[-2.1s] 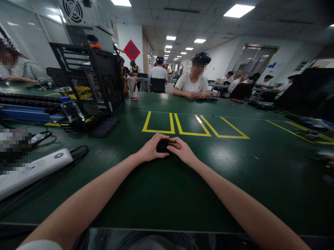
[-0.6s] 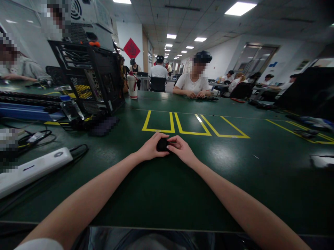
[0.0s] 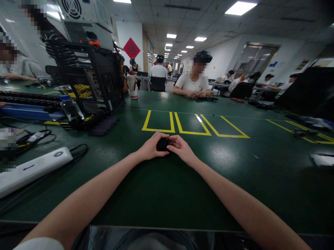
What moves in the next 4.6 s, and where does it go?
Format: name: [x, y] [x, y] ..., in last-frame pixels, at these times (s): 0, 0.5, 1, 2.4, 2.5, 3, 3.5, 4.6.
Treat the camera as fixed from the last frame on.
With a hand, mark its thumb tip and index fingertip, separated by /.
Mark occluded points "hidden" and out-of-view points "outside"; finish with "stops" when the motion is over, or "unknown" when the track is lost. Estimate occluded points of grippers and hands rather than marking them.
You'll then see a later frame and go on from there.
left hand: [167, 153]/[169, 137] [167, 153]/[169, 137] [167, 153]/[169, 137] [167, 153]/[169, 137] [167, 153]/[169, 137] [167, 154]/[169, 137] [167, 153]/[169, 137] [166, 147]/[163, 132]

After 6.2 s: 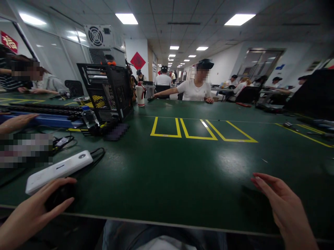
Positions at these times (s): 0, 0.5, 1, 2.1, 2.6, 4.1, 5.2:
right hand: [257, 180]/[259, 176] [257, 181]/[258, 178] [248, 177]/[247, 174] [176, 153]/[174, 143] [176, 151]/[177, 142] [176, 150]/[175, 143] [177, 151]/[175, 145]

